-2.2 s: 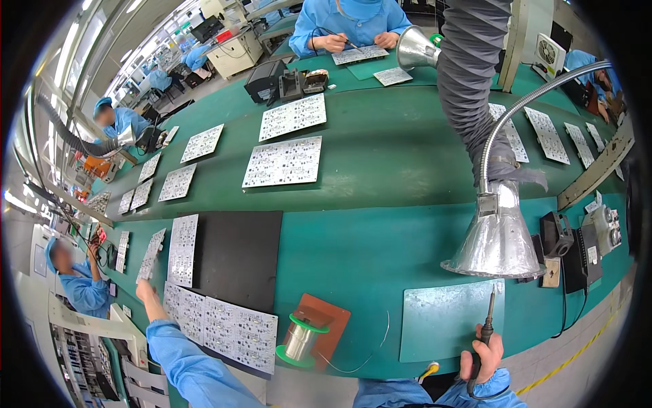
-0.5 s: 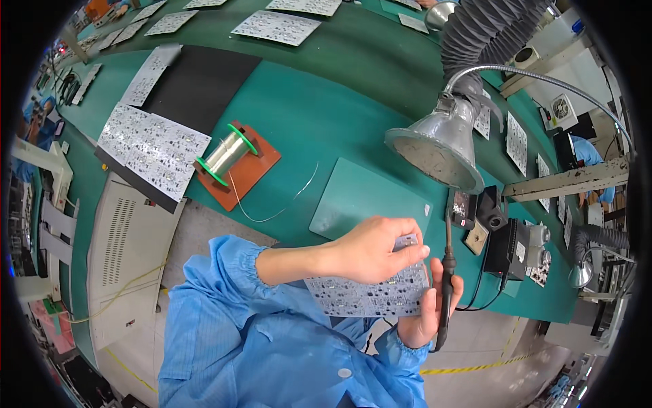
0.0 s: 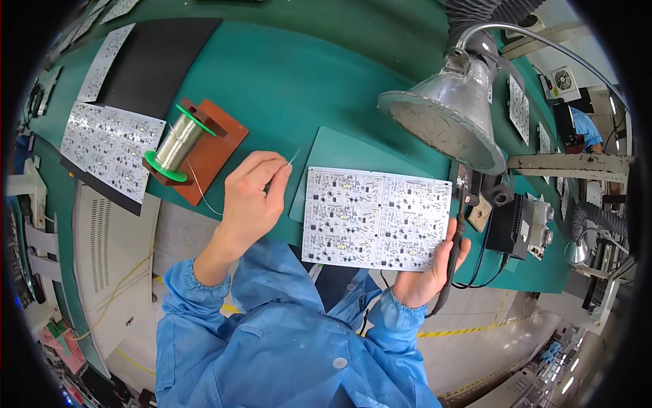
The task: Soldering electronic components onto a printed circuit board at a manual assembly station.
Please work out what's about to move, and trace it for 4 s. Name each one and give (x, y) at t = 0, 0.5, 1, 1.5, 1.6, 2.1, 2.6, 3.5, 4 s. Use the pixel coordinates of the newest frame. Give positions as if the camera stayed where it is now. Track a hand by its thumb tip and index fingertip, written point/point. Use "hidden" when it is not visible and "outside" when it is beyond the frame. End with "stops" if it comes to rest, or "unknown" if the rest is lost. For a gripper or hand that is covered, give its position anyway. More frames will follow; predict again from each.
black-handled soldering iron: (456, 240) (443, 233) (440, 235) (443, 238) (443, 238) (442, 242) (431, 246) (435, 272) (431, 268)
white circuit board panel: (377, 219) (367, 223) (366, 223) (361, 227) (359, 227) (362, 222) (347, 217) stops
thin silver solder wire: (277, 175) (302, 222) (240, 231) (288, 219) (288, 217) (234, 228) (263, 192) (362, 262) (363, 257)
left hand: (288, 168)/(285, 162) (297, 227)/(287, 233) (299, 237)/(291, 242) (280, 225)/(289, 225) (279, 224)/(287, 223) (285, 225)/(288, 226) (261, 200)/(264, 197) (358, 264)/(360, 261) (355, 260)/(360, 257)
right hand: (452, 247)/(465, 235) (417, 243)/(438, 232) (416, 244)/(435, 233) (421, 249)/(437, 240) (420, 249)/(437, 240) (417, 250)/(436, 242) (400, 256)/(424, 246) (443, 283)/(443, 268) (432, 277)/(434, 268)

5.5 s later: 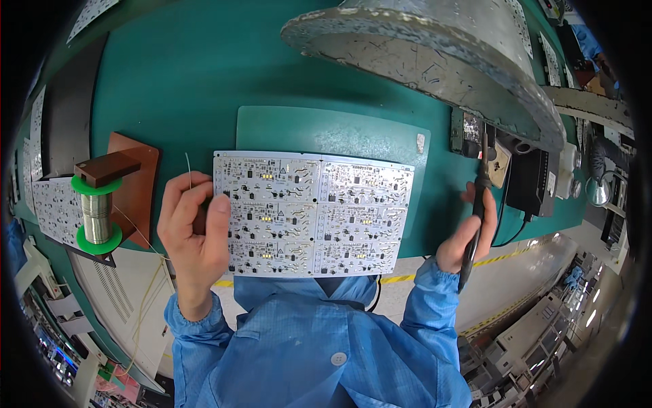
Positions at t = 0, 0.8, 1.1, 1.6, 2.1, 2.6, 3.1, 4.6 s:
black-handled soldering iron: (479, 204) (447, 220) (448, 206) (439, 231) (419, 231) (417, 229) (465, 223) (463, 196)
white circuit board panel: (314, 214) (308, 232) (332, 213) (336, 219) (336, 219) (336, 219) (336, 219) outside
thin silver solder wire: (191, 182) (196, 181) (189, 172) (283, 208) (341, 209) (339, 205) (142, 223) (188, 238)
left hand: (219, 197)/(213, 186) (215, 247)/(197, 229) (226, 196)/(214, 179) (269, 219)/(277, 210) (321, 217)/(328, 215) (318, 209)/(330, 206) (204, 182)/(218, 155) unknown
right hand: (472, 214)/(486, 188) (393, 236)/(436, 235) (409, 220)/(440, 211) (430, 262)/(439, 232) (409, 246)/(414, 229) (409, 245)/(413, 230) (453, 242)/(460, 221) (458, 192)/(472, 169)

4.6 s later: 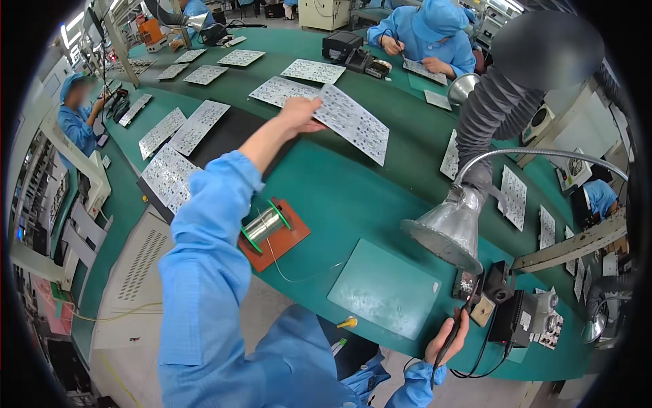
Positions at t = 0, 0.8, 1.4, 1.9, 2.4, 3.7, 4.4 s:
black-handled soldering iron: (455, 326) (435, 340) (434, 336) (437, 340) (437, 338) (463, 315) (446, 324)
white circuit board panel: (161, 132) (161, 132) (161, 135) (154, 128) (167, 87) (395, 307) (385, 301)
left hand: (321, 102)/(323, 109) (152, 146)/(147, 151) (139, 163)/(139, 167) (128, 143)/(130, 142) (113, 116)/(119, 109) (340, 342)/(340, 338) (319, 309)/(323, 305)
right hand: (452, 322)/(464, 310) (424, 336)/(435, 327) (420, 335)/(437, 329) (426, 345)/(440, 333) (424, 344)/(437, 334) (451, 321)/(469, 316) (424, 333)/(443, 322)

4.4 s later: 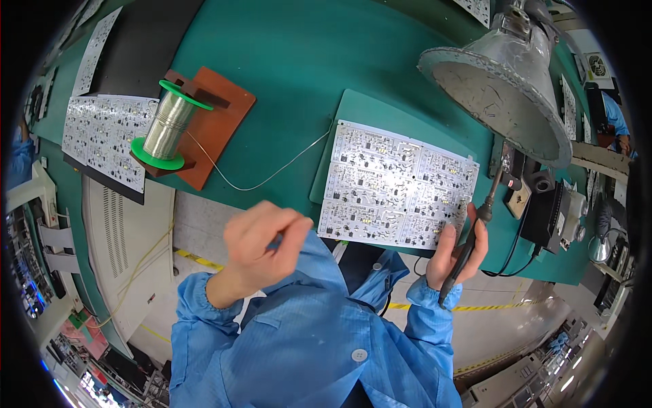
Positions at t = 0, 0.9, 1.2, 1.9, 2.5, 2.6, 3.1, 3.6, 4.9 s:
black-handled soldering iron: (482, 219) (478, 221) (481, 227) (468, 214) (473, 216) (481, 221) (498, 207) (501, 215) (499, 215)
white circuit board panel: (399, 188) (405, 192) (409, 193) (409, 193) (409, 193) (409, 193) (392, 188) (384, 223) outside
thin silver solder wire: (267, 181) (293, 152) (362, 190) (411, 167) (399, 152) (377, 153) (262, 161) stops
left hand: (300, 222)/(303, 216) (294, 158)/(301, 152) (351, 197)/(363, 189) (399, 169)/(410, 166) (385, 162)/(394, 160) (350, 139)/(366, 132) (312, 202)/(306, 201) (280, 245)/(273, 234) outside
right hand: (452, 228)/(480, 217) (451, 237)/(477, 221) (468, 252)/(488, 228) (459, 221)/(468, 212) (463, 225)/(473, 214) (469, 233)/(479, 221) (485, 218)/(501, 203) (493, 223)/(508, 207) (488, 226)/(502, 211)

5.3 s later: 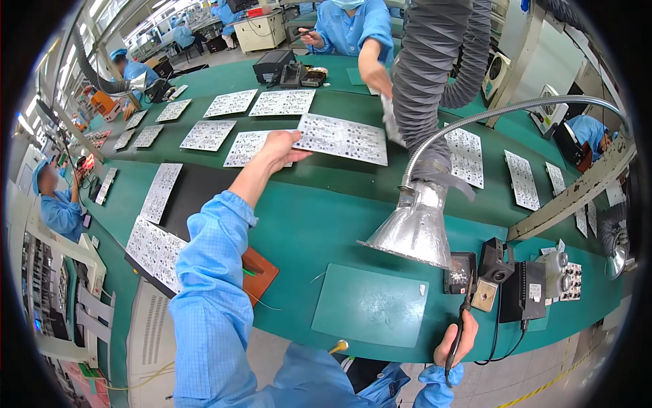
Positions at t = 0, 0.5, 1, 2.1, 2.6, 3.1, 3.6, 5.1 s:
black-handled soldering iron: (464, 314) (463, 315) (463, 314) (461, 317) (454, 315) (461, 314) (464, 322) (416, 327)
white circuit board panel: (341, 139) (336, 163) stops
white circuit board panel: (465, 155) (465, 155) (465, 155) (465, 155) (446, 152) (356, 113) (201, 227) (370, 310)
thin silver solder wire: (280, 308) (280, 308) (280, 308) (280, 308) (280, 308) (280, 308) (280, 308) (319, 277)
left hand: (299, 133)/(304, 137) (286, 162)/(283, 149) (318, 168)/(310, 147) (410, 152)/(413, 155) (411, 150)/(413, 154) (332, 107)/(335, 110) (134, 255)/(142, 253) (317, 283)/(318, 273)
right hand: (454, 326)/(466, 311) (455, 327)/(467, 311) (454, 325)/(465, 310) (447, 334)/(462, 318) (439, 328)/(454, 316) (444, 323)/(463, 313) (454, 334)/(468, 317) (387, 349)/(407, 325)

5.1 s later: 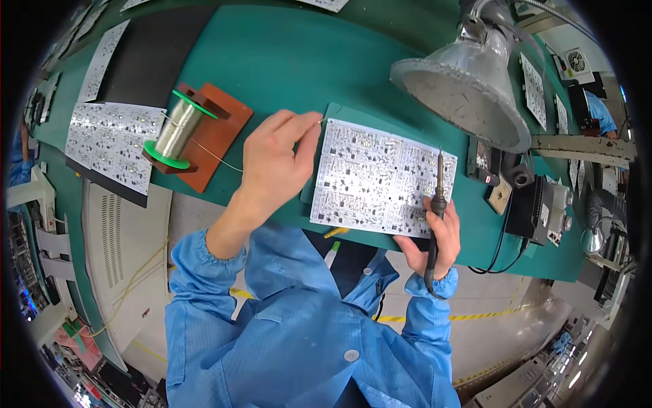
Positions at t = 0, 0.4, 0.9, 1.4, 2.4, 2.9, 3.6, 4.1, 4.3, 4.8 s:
black-handled soldering iron: (437, 212) (449, 212) (421, 237) (416, 236) (425, 221) (430, 221) (480, 214) (425, 250) (394, 247) (384, 247)
thin silver solder wire: (320, 121) (313, 190) (314, 215) (332, 219) (335, 218) (332, 219) (245, 208) (316, 205) (316, 211) (316, 212)
left hand: (312, 133)/(314, 118) (304, 195)/(308, 192) (306, 216)/(309, 211) (322, 221)/(323, 217) (326, 219)/(327, 215) (323, 223)/(325, 218) (310, 199)/(308, 200) (302, 208)/(299, 214) (304, 216)/(298, 218) (305, 217)/(297, 219)
right hand: (395, 236)/(429, 208) (428, 230)/(446, 211) (419, 262)/(428, 243) (411, 249)/(416, 236) (428, 243)/(422, 220) (433, 243)/(428, 222) (473, 216)/(488, 198) (417, 264)/(425, 249) (386, 260)/(390, 248) (378, 257)/(377, 248)

